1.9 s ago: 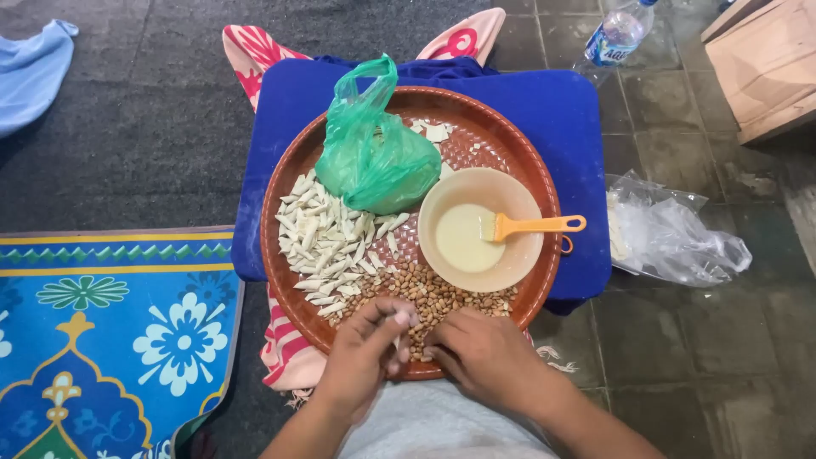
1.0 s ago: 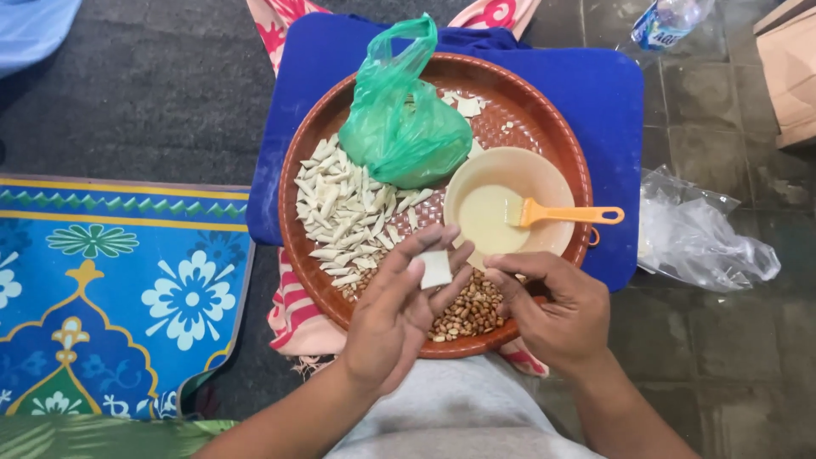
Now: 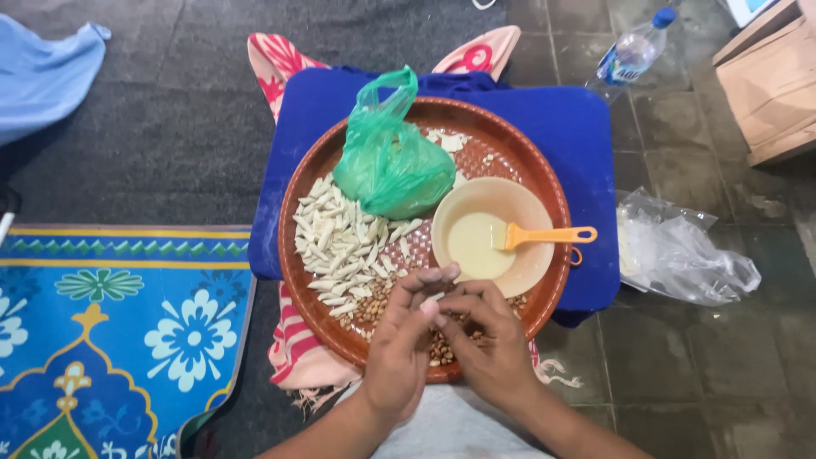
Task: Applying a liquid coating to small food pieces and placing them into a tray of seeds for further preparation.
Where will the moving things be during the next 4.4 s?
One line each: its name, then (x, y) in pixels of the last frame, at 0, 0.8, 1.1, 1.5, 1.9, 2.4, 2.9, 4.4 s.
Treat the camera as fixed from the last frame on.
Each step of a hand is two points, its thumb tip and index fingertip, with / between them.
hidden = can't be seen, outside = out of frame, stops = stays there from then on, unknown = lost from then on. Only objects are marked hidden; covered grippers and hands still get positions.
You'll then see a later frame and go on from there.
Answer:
small white dough square: (436, 298) (455, 296) (454, 288) (450, 267) (450, 269) (451, 272) (447, 285) (454, 286)
left hand: (434, 312)/(440, 272) (446, 322)/(448, 291) (446, 312)/(448, 292) (439, 290)/(439, 272) (444, 294)/(442, 276) (445, 294)/(442, 279) (444, 295)/(443, 279) (453, 293)/(458, 285)
right hand: (438, 324)/(435, 310) (463, 312)/(461, 300) (464, 307)/(463, 295) (458, 297)/(458, 282) (456, 288)/(458, 276) (458, 293)/(454, 280) (455, 299)/(456, 271) (478, 291)/(491, 272)

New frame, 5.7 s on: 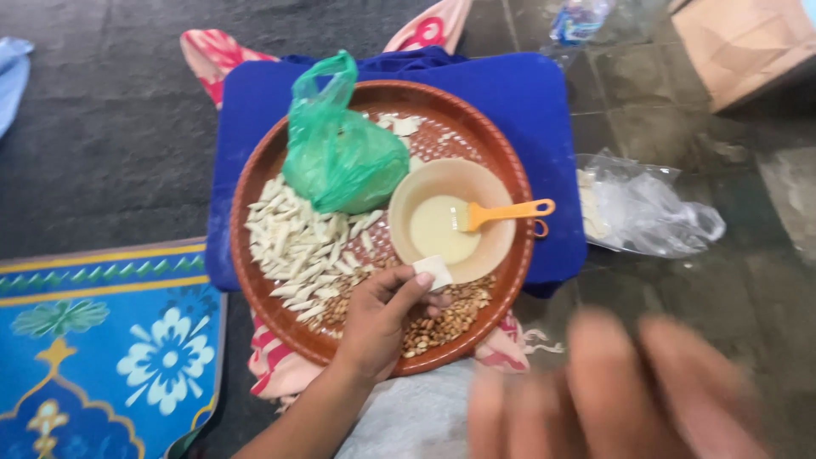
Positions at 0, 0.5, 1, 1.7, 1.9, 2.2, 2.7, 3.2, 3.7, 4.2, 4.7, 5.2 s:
small white dough square: (432, 272) (434, 276) (426, 271) (432, 269) (427, 253) (417, 222) (419, 196) (412, 189) (422, 197) (427, 202) (437, 210) (443, 219)
orange pastry brush: (501, 213) (501, 213) (501, 213) (501, 213) (501, 213) (501, 213) (496, 218) (508, 213) (506, 225) (511, 227) (514, 234) (511, 238)
left hand: (423, 281)/(430, 278) (424, 285)/(431, 282) (416, 281)/(426, 275) (423, 281)/(431, 275) (422, 265)/(432, 260) (414, 230)/(416, 226) (413, 204)/(413, 202) (407, 199)/(407, 196) (414, 205)/(418, 207) (424, 211)/(422, 212) (431, 218)/(426, 219) (437, 219)/(430, 221)

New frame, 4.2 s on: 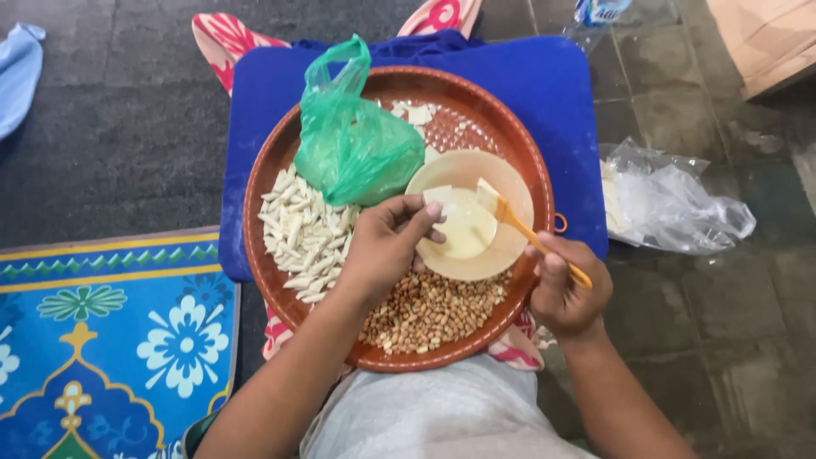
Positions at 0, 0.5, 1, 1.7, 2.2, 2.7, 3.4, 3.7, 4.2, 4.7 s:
small white dough square: (439, 201) (448, 209) (454, 219) (453, 221) (457, 221) (440, 213) (448, 228) (451, 230) (456, 235) (449, 224)
orange pastry brush: (527, 232) (531, 240) (528, 245) (525, 243) (507, 247) (523, 261) (519, 249) (522, 248) (511, 251) (528, 257)
left hand: (435, 211)/(433, 211) (442, 219)/(437, 218) (448, 220)/(441, 220) (449, 227)/(443, 228) (453, 232)/(450, 231) (434, 220)/(433, 221) (442, 231)/(442, 235) (444, 234)/(443, 236) (446, 237)/(446, 241) (442, 231)/(445, 233)
right hand: (550, 252)/(537, 234) (550, 257)/(535, 242) (557, 259)/(543, 240) (559, 262)/(540, 245) (538, 270)/(520, 251) (556, 282)/(537, 263) (552, 269)/(535, 250) (556, 272)/(537, 253) (546, 272)/(528, 254) (570, 287)/(553, 262)

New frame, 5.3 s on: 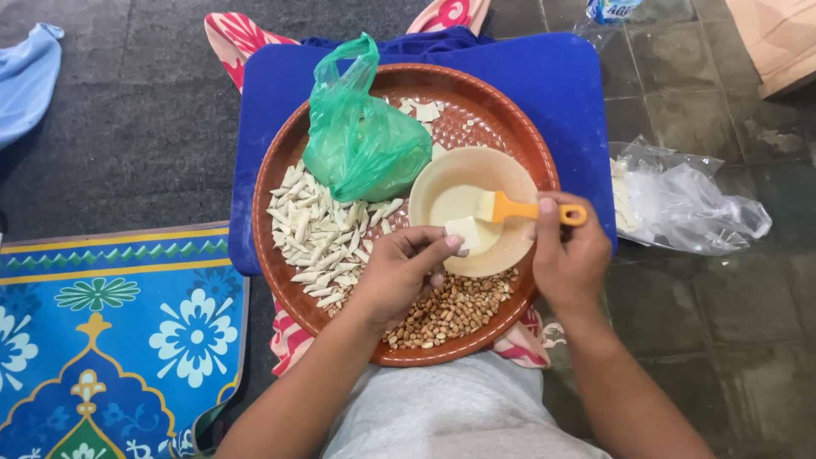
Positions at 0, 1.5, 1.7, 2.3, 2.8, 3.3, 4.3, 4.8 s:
small white dough square: (463, 233) (452, 248) stops
left hand: (452, 241)/(454, 242) (445, 268)/(452, 257) (444, 267)/(452, 256) (443, 266)/(449, 256) (444, 265)/(451, 258) (445, 265)/(453, 260) (429, 264)/(452, 252) (435, 267)/(450, 253)
right hand: (548, 202)/(543, 196) (455, 265)/(458, 257) (453, 265)/(456, 258) (452, 264)/(452, 255) (455, 260)/(460, 258) (456, 257)/(460, 255) (458, 262)/(461, 254) (456, 254)/(459, 255)

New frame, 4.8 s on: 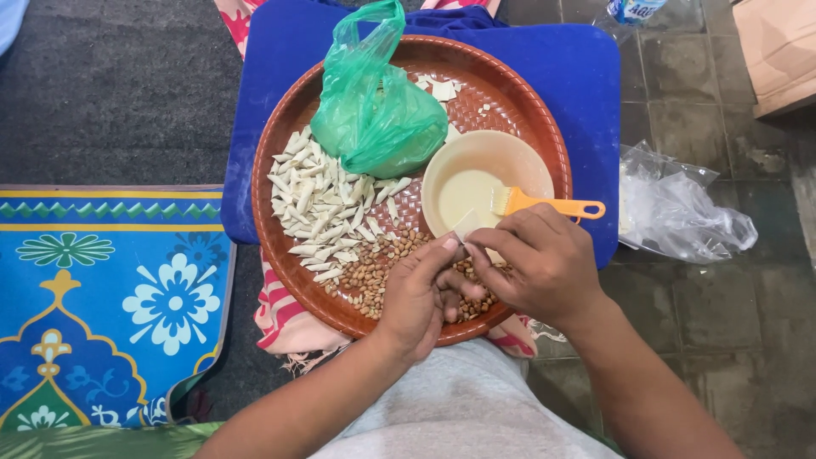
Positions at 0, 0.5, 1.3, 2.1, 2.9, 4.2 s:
small white dough square: (467, 226) (456, 230) (447, 222) (451, 221) (447, 223) (450, 229)
left hand: (447, 249)/(461, 236) (442, 251)/(450, 243) (431, 245)/(447, 241) (437, 250)/(445, 233) (434, 242)/(444, 238) (430, 242)/(438, 249)
right hand: (474, 238)/(478, 238) (463, 243)/(465, 234) (461, 241)/(454, 225) (462, 236)/(464, 226) (467, 236)/(473, 217) (457, 239)/(460, 238)

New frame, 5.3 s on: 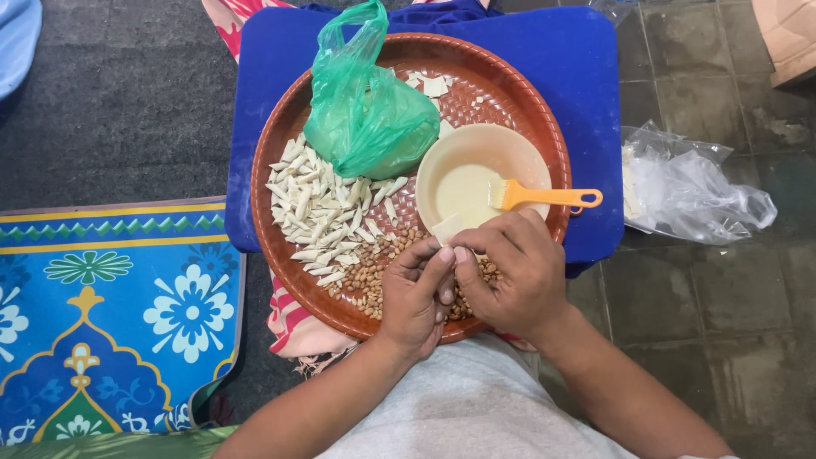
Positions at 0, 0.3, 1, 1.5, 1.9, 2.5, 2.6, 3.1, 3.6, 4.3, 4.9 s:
small white dough square: (447, 229) (447, 241) (455, 253) (459, 259) (456, 262) (458, 266) (458, 266) (458, 264) (449, 256) stops
left hand: (445, 252)/(446, 246) (441, 252)/(440, 248) (452, 264)/(446, 260) (460, 273)/(452, 268) (459, 273)/(450, 268) (461, 273)/(452, 272) (461, 273)/(452, 272) (457, 269)/(450, 270) (444, 257)/(441, 267) (448, 264)/(445, 265) (453, 266)/(445, 267)
right hand: (460, 244)/(451, 238) (478, 244)/(468, 218) (473, 245)/(458, 245) (476, 249)/(466, 252) (476, 252)/(465, 262) (477, 248)/(464, 266) (477, 248)/(464, 265) (479, 250)/(462, 265) (470, 261)/(452, 250) (472, 262)/(455, 248) (473, 273)/(454, 247)

